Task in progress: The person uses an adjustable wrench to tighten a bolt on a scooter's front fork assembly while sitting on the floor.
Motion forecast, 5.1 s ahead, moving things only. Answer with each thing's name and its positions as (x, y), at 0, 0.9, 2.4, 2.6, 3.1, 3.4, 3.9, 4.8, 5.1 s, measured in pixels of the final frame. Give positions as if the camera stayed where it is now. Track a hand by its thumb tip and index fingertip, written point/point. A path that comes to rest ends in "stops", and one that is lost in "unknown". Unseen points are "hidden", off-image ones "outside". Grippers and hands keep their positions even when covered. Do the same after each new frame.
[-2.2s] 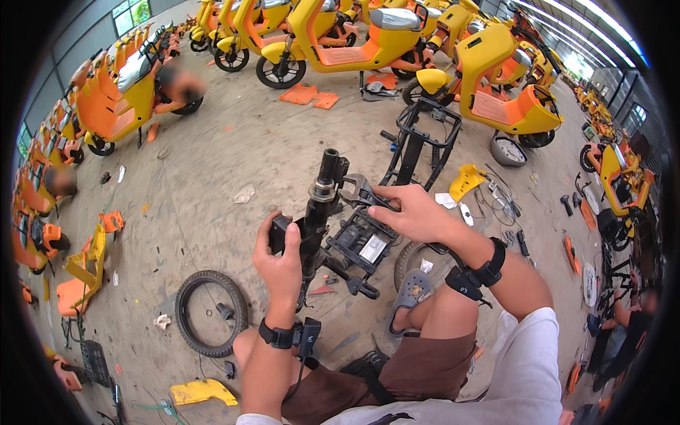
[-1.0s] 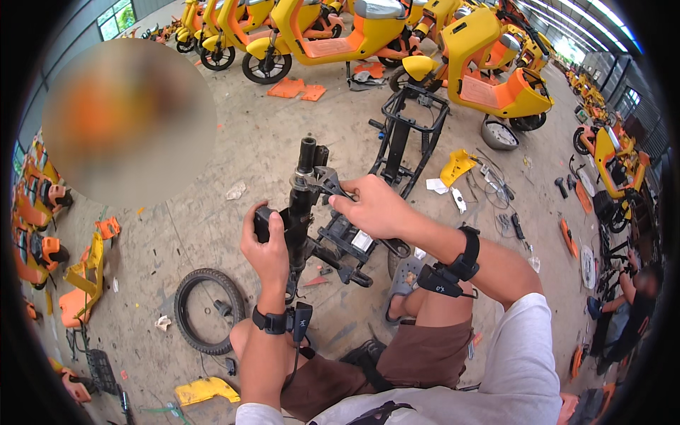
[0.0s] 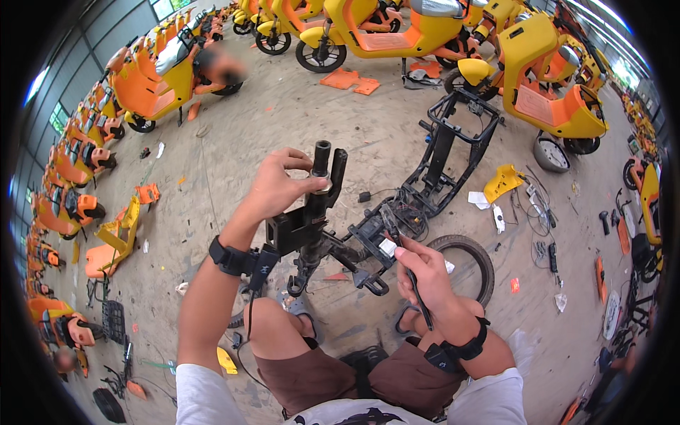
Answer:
small dark adjustable wrench: (404, 260) (403, 264) (395, 252) (394, 255) (383, 216) (366, 210) (365, 201) (364, 193) (362, 193)
left hand: (324, 184)/(311, 170) (318, 186)/(306, 167) (262, 249)/(259, 237) (252, 232)/(262, 230) (283, 247)/(266, 227) (290, 229)/(270, 212) (295, 230)/(273, 211) stops
right hand: (399, 251)/(387, 240) (399, 250)/(383, 252) (390, 245)/(377, 249) (401, 237)/(389, 226) (360, 224)/(376, 186) (346, 214)/(358, 172) (347, 204)/(361, 176) (355, 208)/(353, 172) (356, 205)/(355, 168)

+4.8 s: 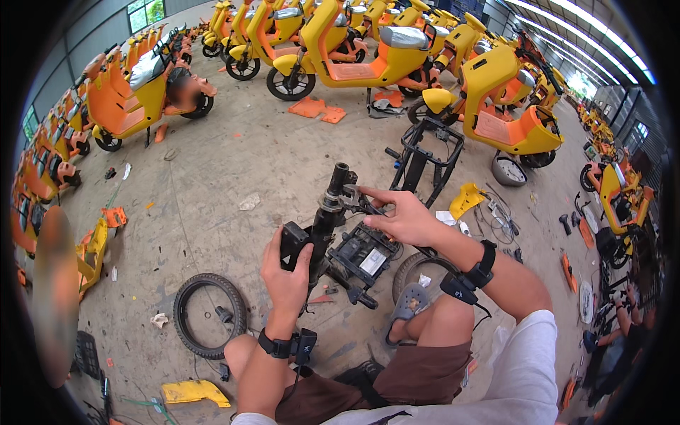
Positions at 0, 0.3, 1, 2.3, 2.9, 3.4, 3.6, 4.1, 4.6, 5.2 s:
small dark adjustable wrench: (372, 209) (370, 210) (367, 207) (334, 201) (344, 215) (367, 239) (364, 229) (483, 260) (438, 352) (433, 328)
left hand: (308, 246)/(284, 229) (308, 247)/(284, 230) (306, 248)/(282, 231) (281, 231)/(263, 219) (284, 235)/(264, 222) (278, 235)/(257, 226) (275, 241)/(251, 230) (279, 241)/(251, 233) (270, 244)/(245, 237) (268, 243)/(240, 237)
right hand: (367, 222)/(360, 191) (366, 220)/(361, 187) (367, 221)/(359, 192) (341, 213)/(344, 210) (349, 231)/(346, 208) (375, 229)/(374, 209) (365, 233)/(362, 233) (493, 251)/(489, 250) (437, 355)/(441, 349) (432, 331)/(440, 329)

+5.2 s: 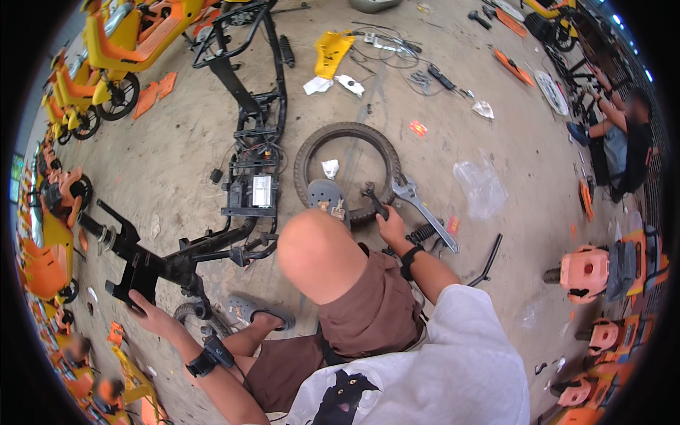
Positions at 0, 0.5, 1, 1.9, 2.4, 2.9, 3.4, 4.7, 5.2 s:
large silver adjustable wrench: (424, 212) (425, 210) (425, 211) (90, 308) (130, 265) (117, 268) (109, 274) (108, 306) (117, 308)
left hand: (130, 291)/(127, 295) (130, 292)/(127, 297) (136, 294)/(132, 292) (149, 296)/(122, 304) (272, 280)/(287, 287) (264, 281)/(273, 290) (254, 289)/(264, 299) (246, 302)/(252, 312) (251, 303)/(259, 308)
right hand: (378, 214)/(386, 205) (417, 214)/(430, 201) (418, 206)/(425, 197) (159, 178)/(171, 231) (182, 178)/(190, 222) (160, 198)/(176, 228) (145, 224)/(168, 243) (136, 252)/(155, 267) (145, 263)/(159, 273)

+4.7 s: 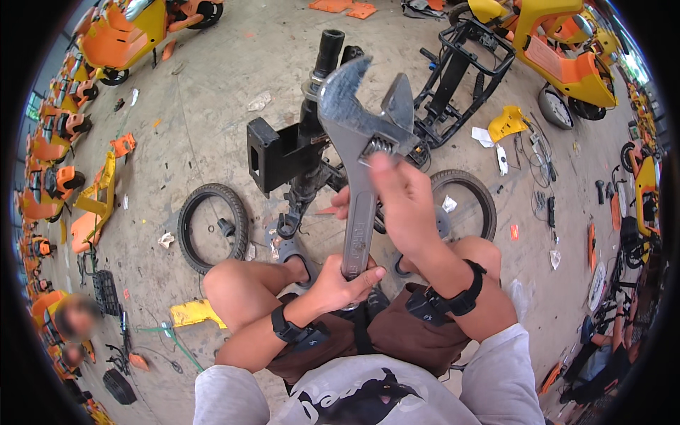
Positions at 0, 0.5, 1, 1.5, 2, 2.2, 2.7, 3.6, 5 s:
large silver adjustable wrench: (362, 191) (352, 197) (354, 207) (379, 206) (457, 212) (475, 211) (456, 150) (426, 130) (219, 210)
left hand: (383, 271)/(373, 281) (381, 274)/(377, 281) (402, 301)/(397, 303) (435, 295)/(428, 282) (359, 254)/(369, 239) (243, 161)/(220, 140) (304, 143)/(270, 124) (296, 140)/(264, 125) (167, 265)/(171, 217)
right hand: (379, 152)/(353, 174) (356, 164)/(336, 179) (350, 154)/(334, 180) (372, 160)/(351, 183) (447, 148)/(438, 191) (466, 155)/(460, 196) (415, 180)/(453, 161) (386, 152)/(421, 140) (238, 177)/(248, 157)

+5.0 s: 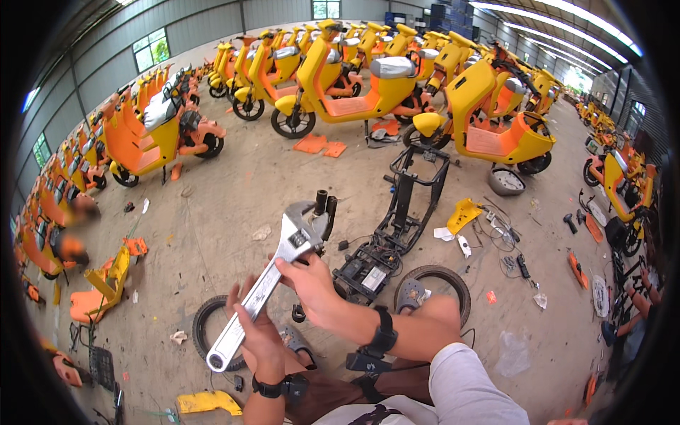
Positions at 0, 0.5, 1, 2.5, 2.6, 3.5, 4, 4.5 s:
large silver adjustable wrench: (269, 278) (336, 290) (323, 295) (362, 278) (358, 280) (301, 300) (329, 290) (327, 295)
left hand: (234, 306)/(234, 284) (351, 342)/(370, 338) (326, 342)/(312, 333) (393, 304)/(381, 289) (390, 306)/(377, 291) (324, 346)/(306, 324) (346, 328)/(335, 311) (348, 330)/(331, 309)
right hand: (282, 261)/(283, 253) (338, 274)/(330, 263) (319, 281)/(309, 276) (340, 242)/(325, 253) (339, 242)/(323, 253) (299, 262)/(283, 272) (327, 250)/(311, 259) (322, 254)/(307, 263)

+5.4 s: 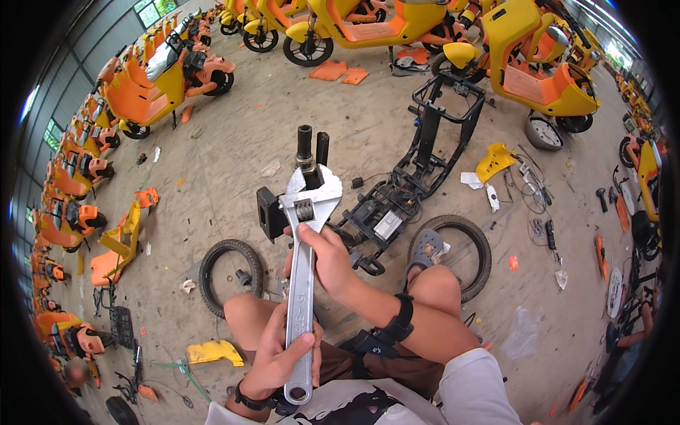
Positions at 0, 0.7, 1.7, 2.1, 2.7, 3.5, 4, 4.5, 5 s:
large silver adjustable wrench: (303, 276) (305, 269) (304, 270) (298, 272) (309, 269) (312, 267) (313, 268) (279, 279) (297, 261)
left hand: (312, 335)/(306, 306) (316, 324)/(310, 295) (315, 326)/(309, 297) (308, 329)/(301, 299) (321, 328)/(316, 302) (329, 323)/(321, 298) (329, 323)/(319, 296) (300, 341)/(295, 316) (326, 315)/(303, 291)
right hand: (305, 223)/(287, 231) (304, 215)/(288, 224) (305, 216)/(288, 226) (296, 218)/(281, 227) (312, 216)/(295, 225) (309, 213)/(293, 224) (308, 214)/(293, 225) (272, 228)/(261, 238) (283, 237)/(291, 217)

